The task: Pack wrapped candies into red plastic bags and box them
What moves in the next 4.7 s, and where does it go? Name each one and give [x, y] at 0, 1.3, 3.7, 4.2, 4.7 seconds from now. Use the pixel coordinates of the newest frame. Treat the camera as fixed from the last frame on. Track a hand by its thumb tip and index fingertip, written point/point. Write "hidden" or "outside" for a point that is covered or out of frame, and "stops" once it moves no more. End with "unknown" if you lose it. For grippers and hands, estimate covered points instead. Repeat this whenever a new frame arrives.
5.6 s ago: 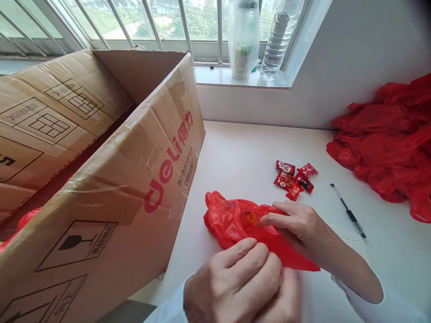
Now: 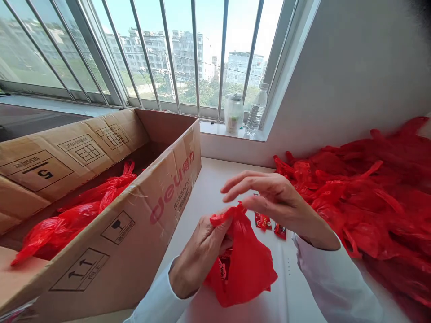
red plastic bag: [241, 260] [221, 276] hidden hidden hidden
red plastic bag: hidden hidden hidden [325, 206] [257, 206]
left hand: [238, 218]/[237, 238] [236, 231]/[238, 267] unknown

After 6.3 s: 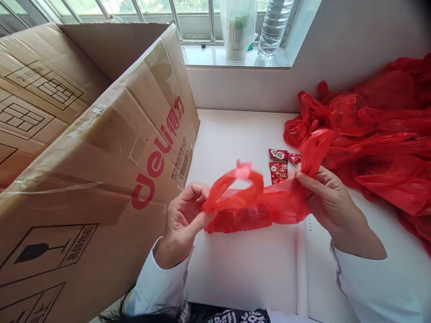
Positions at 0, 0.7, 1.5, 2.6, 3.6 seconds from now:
red plastic bag: [256, 206] [250, 228] [259, 239] [271, 244] [244, 227]
left hand: [215, 207]/[214, 204] [217, 259]/[220, 263] [220, 278]/[224, 279] [228, 282]/[225, 284] [221, 261]/[220, 262]
right hand: [296, 175]/[295, 177] [292, 216]/[279, 224] unknown

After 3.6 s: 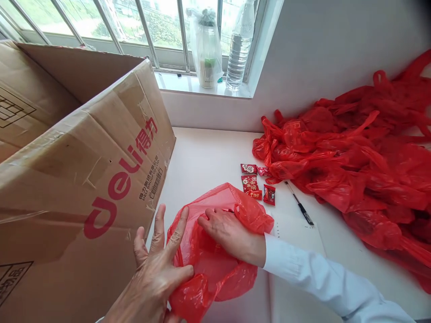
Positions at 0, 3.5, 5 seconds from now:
red plastic bag: [219, 247] [194, 297] hidden
left hand: [192, 290]/[192, 291] [201, 229]/[224, 228] unknown
right hand: [213, 226]/[207, 228] [226, 251]/[214, 269] unknown

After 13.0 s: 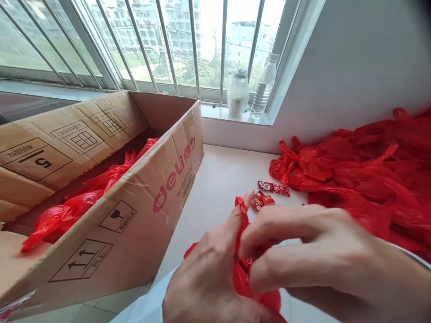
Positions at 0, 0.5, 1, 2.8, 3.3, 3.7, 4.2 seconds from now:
red plastic bag: [253, 274] [230, 268] [221, 243] hidden hidden hidden hidden
red plastic bag: hidden hidden hidden hidden [316, 181] [319, 173] [227, 227]
left hand: outside/[267, 234] [235, 216]/[248, 236] [224, 242]/[231, 260] unknown
right hand: [271, 297]/[247, 310] [249, 212]/[251, 215] [247, 223]/[226, 219] [58, 100]/[74, 114] [298, 169]/[302, 162] [326, 165]/[313, 155] [248, 201]/[233, 193]

